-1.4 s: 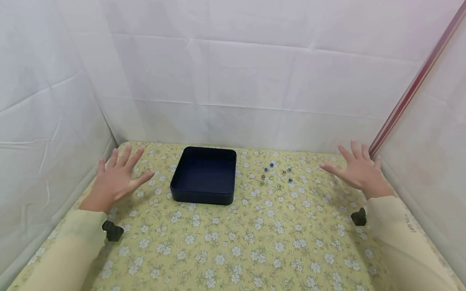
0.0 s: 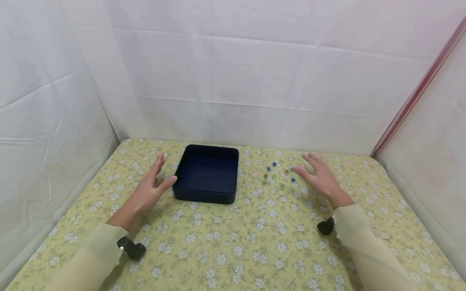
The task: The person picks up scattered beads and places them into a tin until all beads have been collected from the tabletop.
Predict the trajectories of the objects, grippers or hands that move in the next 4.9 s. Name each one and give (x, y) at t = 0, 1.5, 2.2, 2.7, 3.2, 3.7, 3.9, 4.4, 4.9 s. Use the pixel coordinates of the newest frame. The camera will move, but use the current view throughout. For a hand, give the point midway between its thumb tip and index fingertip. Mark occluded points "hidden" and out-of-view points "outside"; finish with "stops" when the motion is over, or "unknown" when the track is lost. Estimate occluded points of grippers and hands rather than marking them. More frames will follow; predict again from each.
blue glass bead: (293, 180) (293, 179) (293, 180) (293, 180) (291, 179) (287, 176) (285, 175) (279, 173) (269, 170)
left hand: (168, 163) (181, 175) stops
right hand: (293, 160) (283, 177) (284, 179) (284, 180) (283, 179) (278, 177) (277, 176) (271, 174) (262, 172)

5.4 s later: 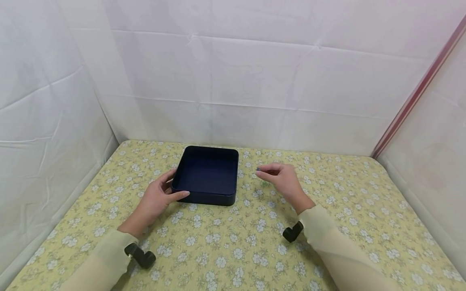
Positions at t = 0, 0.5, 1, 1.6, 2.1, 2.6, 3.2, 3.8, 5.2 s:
blue glass bead: (258, 169) (247, 167) (239, 165) (227, 160) (215, 161) (210, 160) (203, 164) (195, 168) (192, 171)
right hand: (251, 170) (240, 168) (232, 166) (220, 163) (210, 163) (202, 162) (195, 166) (189, 170) (187, 173)

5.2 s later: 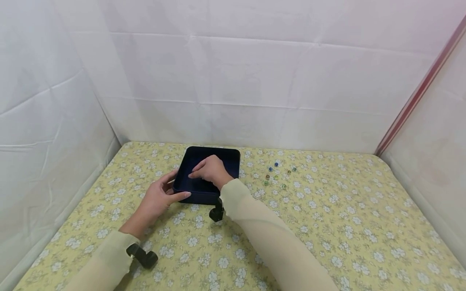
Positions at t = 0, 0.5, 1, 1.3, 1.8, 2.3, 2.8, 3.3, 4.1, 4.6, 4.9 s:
blue glass bead: (191, 173) (193, 174) (195, 177) (204, 182) (221, 192) stops

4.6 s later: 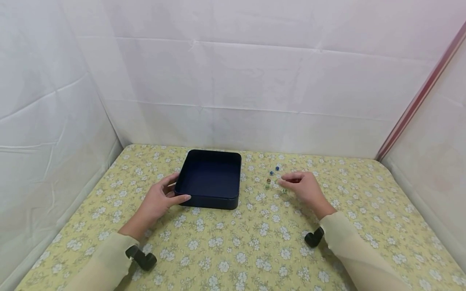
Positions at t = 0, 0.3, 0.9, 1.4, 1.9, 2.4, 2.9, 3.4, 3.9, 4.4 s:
clear greenish glass bead: (285, 191) (285, 191) (283, 190) (283, 190) (282, 190) (278, 186) (275, 183) (268, 179) (260, 178) (251, 176)
right hand: (272, 179) (275, 183) (276, 187) (276, 189) (275, 188) (271, 187) (267, 183) (261, 179) (253, 178) (245, 177)

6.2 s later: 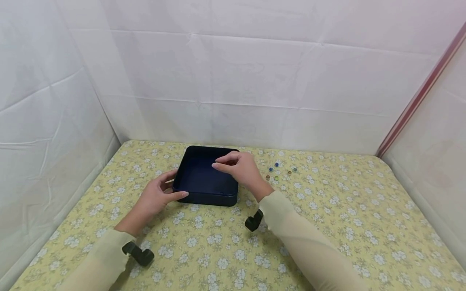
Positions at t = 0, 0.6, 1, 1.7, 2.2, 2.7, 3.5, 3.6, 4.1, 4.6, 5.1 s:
clear greenish glass bead: (215, 162) (206, 161) (200, 163) (195, 167) (194, 172) (195, 174) (198, 178) (198, 179) (227, 193) stops
right hand: (211, 164) (203, 164) (197, 165) (192, 169) (192, 174) (193, 175) (195, 179) (195, 179) (196, 177) (199, 172) (212, 167)

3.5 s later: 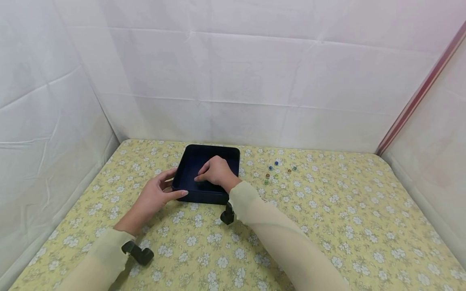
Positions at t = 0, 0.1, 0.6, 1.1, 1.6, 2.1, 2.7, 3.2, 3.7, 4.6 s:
clear greenish glass bead: (197, 177) (198, 178) (227, 192) stops
right hand: (194, 178) (195, 178) (196, 176) (199, 171) (211, 166) (229, 164) (251, 163) (267, 163) (275, 161) (284, 161)

